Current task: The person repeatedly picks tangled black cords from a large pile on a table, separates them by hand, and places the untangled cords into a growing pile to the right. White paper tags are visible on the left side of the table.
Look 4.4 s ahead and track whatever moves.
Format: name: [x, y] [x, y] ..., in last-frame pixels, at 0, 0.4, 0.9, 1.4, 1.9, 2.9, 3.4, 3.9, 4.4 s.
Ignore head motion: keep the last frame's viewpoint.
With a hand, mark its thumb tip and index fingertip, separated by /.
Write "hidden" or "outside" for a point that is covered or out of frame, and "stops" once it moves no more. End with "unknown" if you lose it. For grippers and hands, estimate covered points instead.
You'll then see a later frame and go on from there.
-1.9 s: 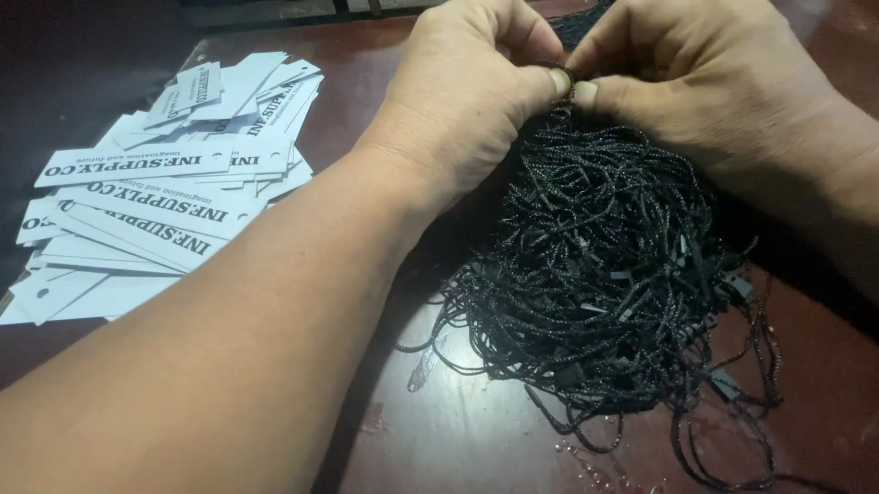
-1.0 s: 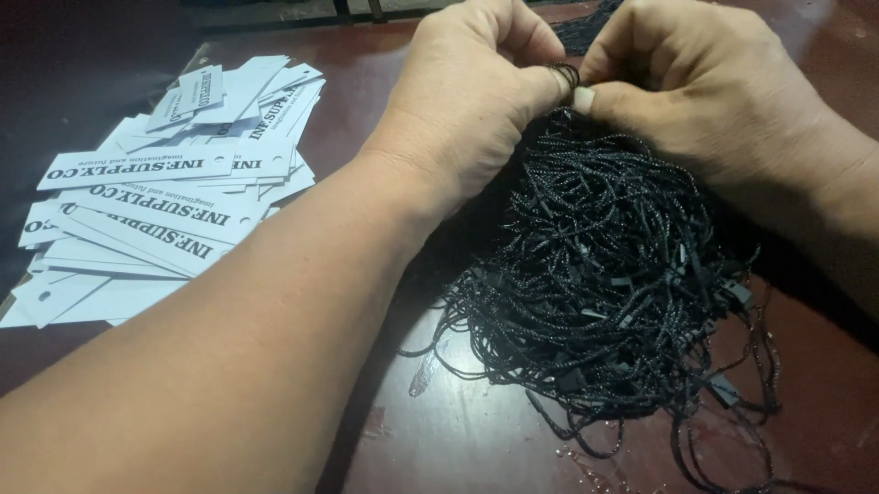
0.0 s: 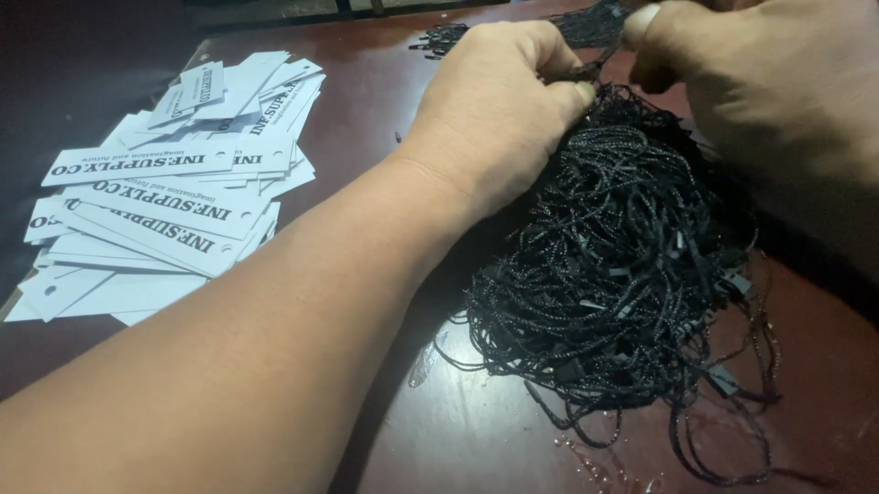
black cord with plastic clasp: [604, 58] [616, 53] [590, 83] [577, 47] [585, 68] [591, 37] [602, 38] hidden hidden
left hand: [588, 91]/[576, 93] [613, 51]/[597, 66] [566, 100]/[509, 84] [533, 43]/[548, 73] [584, 84]/[573, 38] [534, 52]/[522, 56] [577, 43]/[564, 76] [481, 36]/[474, 56] [423, 56]/[430, 70]
right hand: [633, 38]/[641, 84] [598, 55]/[607, 35] [608, 67]/[608, 54] [613, 44]/[614, 39] [594, 69]/[587, 68] [622, 5]/[632, 61] [636, 33]/[622, 45] unknown

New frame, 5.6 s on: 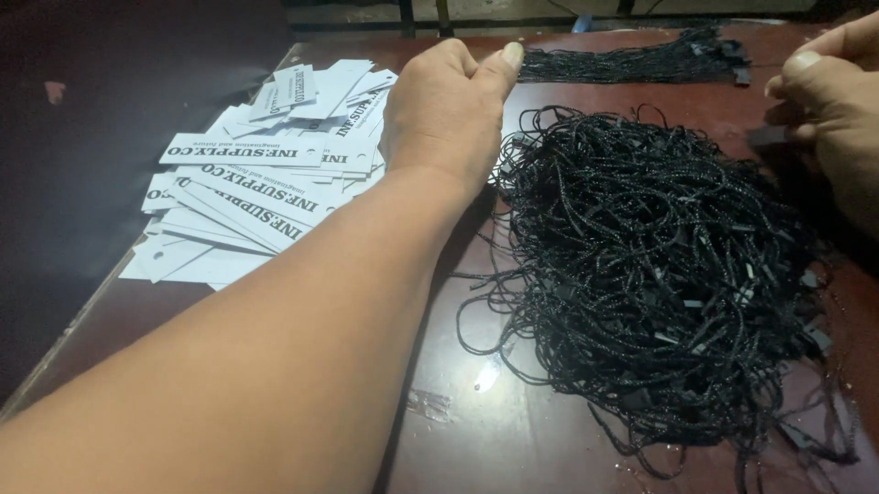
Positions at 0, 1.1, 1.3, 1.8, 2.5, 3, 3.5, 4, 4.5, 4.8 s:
black cord with plastic clasp: [652, 58] [649, 64] [647, 69] [641, 88] [634, 85] [635, 83] [634, 76] [633, 85] stops
left hand: [510, 45]/[475, 102] [510, 56]/[483, 101] [512, 61]/[487, 98] [498, 102]/[495, 99] [478, 109]/[506, 87] [490, 110]/[508, 91] [490, 57]/[487, 110] [494, 71]/[488, 105] [490, 78]/[488, 101] [484, 92]/[490, 99]
right hand: [793, 66]/[788, 72] [796, 51]/[793, 75] [790, 58]/[799, 68] [774, 70]/[811, 57] [775, 72]/[809, 54] [773, 69]/[808, 56] [775, 70]/[815, 53] [779, 69]/[815, 52] [777, 70]/[811, 51] [777, 71]/[805, 52]

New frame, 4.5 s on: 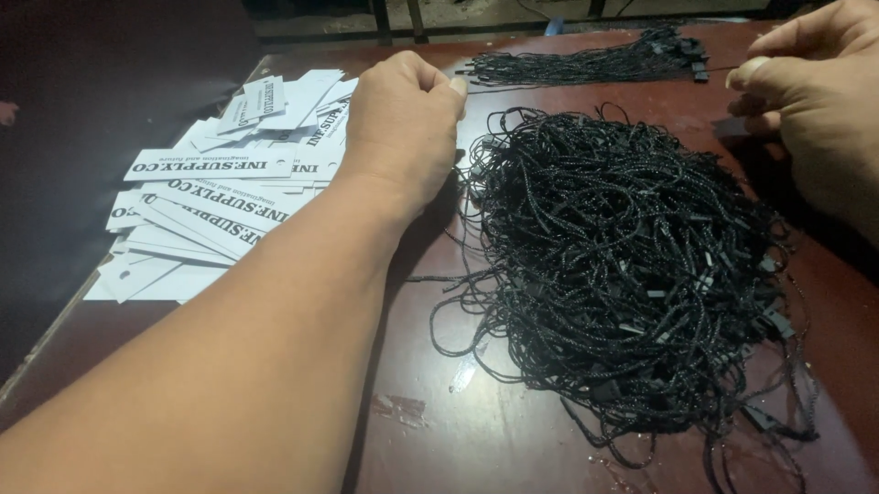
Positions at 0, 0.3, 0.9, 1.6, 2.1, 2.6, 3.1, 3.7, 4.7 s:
black cord with plastic clasp: [596, 82] [595, 86] [603, 86] [588, 110] [590, 109] [597, 100] [598, 100] [609, 98] [587, 82]
left hand: [454, 84]/[454, 107] [450, 98]/[456, 105] [468, 81]/[459, 98] [465, 100]/[462, 112] [464, 102]/[466, 111] [481, 115]/[481, 111] [474, 125]/[476, 143] [506, 107]/[494, 89] [536, 61]/[493, 88]
right hand: [730, 67]/[761, 47] [731, 68]/[756, 49] [732, 54]/[736, 66] [703, 97]/[706, 103] [707, 101]/[703, 105] [709, 99]/[703, 107] [712, 108]/[708, 113] [720, 113]/[713, 102] [686, 97]/[696, 81]

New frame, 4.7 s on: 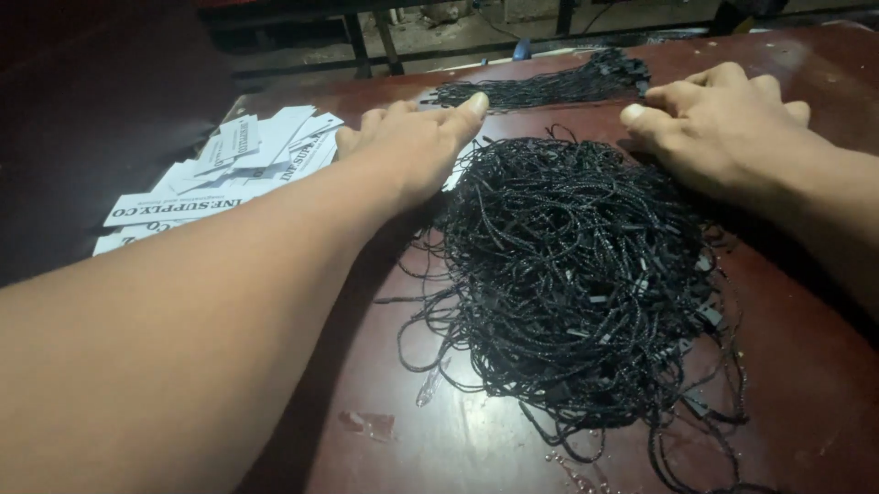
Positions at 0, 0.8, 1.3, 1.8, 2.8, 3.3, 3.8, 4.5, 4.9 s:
left hand: [485, 90]/[454, 114] [452, 111]/[450, 109] [467, 154]/[456, 141] [458, 146]/[462, 143] [455, 155]/[458, 143] stops
right hand: [628, 113]/[639, 96] [617, 153]/[604, 152] [620, 152]/[619, 162] [621, 149]/[627, 151] [644, 111]/[646, 116] [654, 131]/[643, 121] [644, 120]/[647, 117] [633, 106]/[642, 128] [647, 117]/[642, 116]

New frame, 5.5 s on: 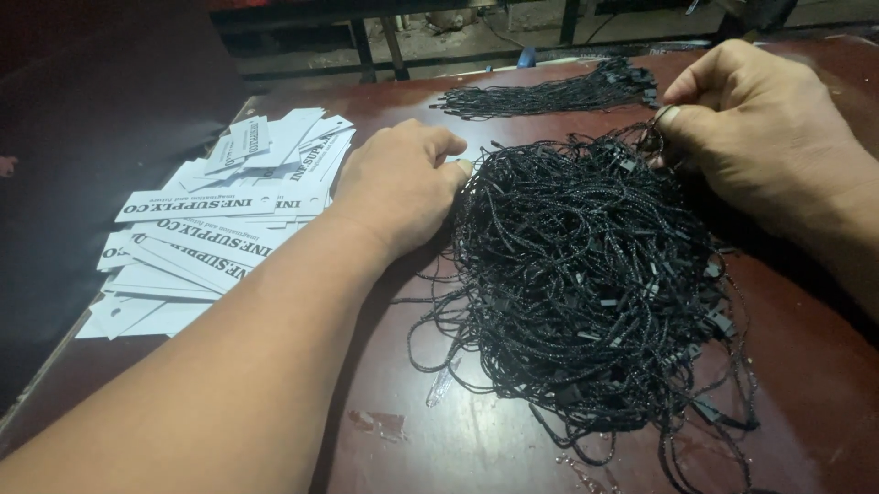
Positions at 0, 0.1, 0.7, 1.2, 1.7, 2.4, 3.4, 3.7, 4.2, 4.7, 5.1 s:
black cord with plastic clasp: [650, 132] [653, 129] [633, 124] [606, 117] [629, 125] [608, 115] [578, 109] [593, 107] [584, 115] [585, 108] [570, 123]
left hand: [466, 159]/[465, 151] [470, 143]/[460, 167] [594, 120]/[571, 47] [621, 164]/[608, 76] [633, 162]/[635, 132] [557, 135]/[556, 148] [500, 105]/[490, 87] [516, 126]/[522, 104] [478, 137]/[489, 152] [479, 117]/[484, 135] [467, 104]/[467, 87]
right hand: [662, 118]/[666, 106] [668, 113]/[663, 103] [646, 108]/[638, 96] [614, 102]/[624, 89] [619, 85]/[638, 87] [653, 94]/[656, 107] [662, 86]/[668, 106] [677, 83]/[681, 93] [701, 78]/[711, 72] [691, 80]/[706, 94] [685, 100]/[700, 100]

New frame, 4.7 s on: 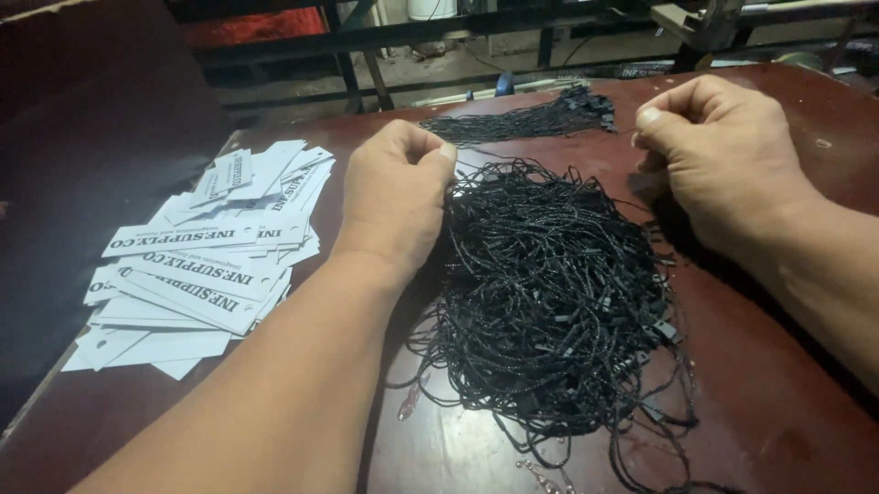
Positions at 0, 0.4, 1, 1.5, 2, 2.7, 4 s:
black cord with plastic clasp: [541, 139] [529, 152] [588, 173] [588, 102] [523, 143] [529, 154] [512, 145]
left hand: [445, 150]/[449, 166] [432, 139]/[432, 124] [477, 136]/[471, 111] [494, 97]/[499, 119] [418, 147]/[422, 158] [450, 150]/[426, 137] [473, 144]/[433, 136]
right hand: [636, 110]/[648, 123] [631, 128]/[643, 128] [628, 119]/[638, 132] [683, 96]/[686, 102] [617, 132]/[622, 139] [617, 154]/[611, 145] [581, 155]/[598, 124]

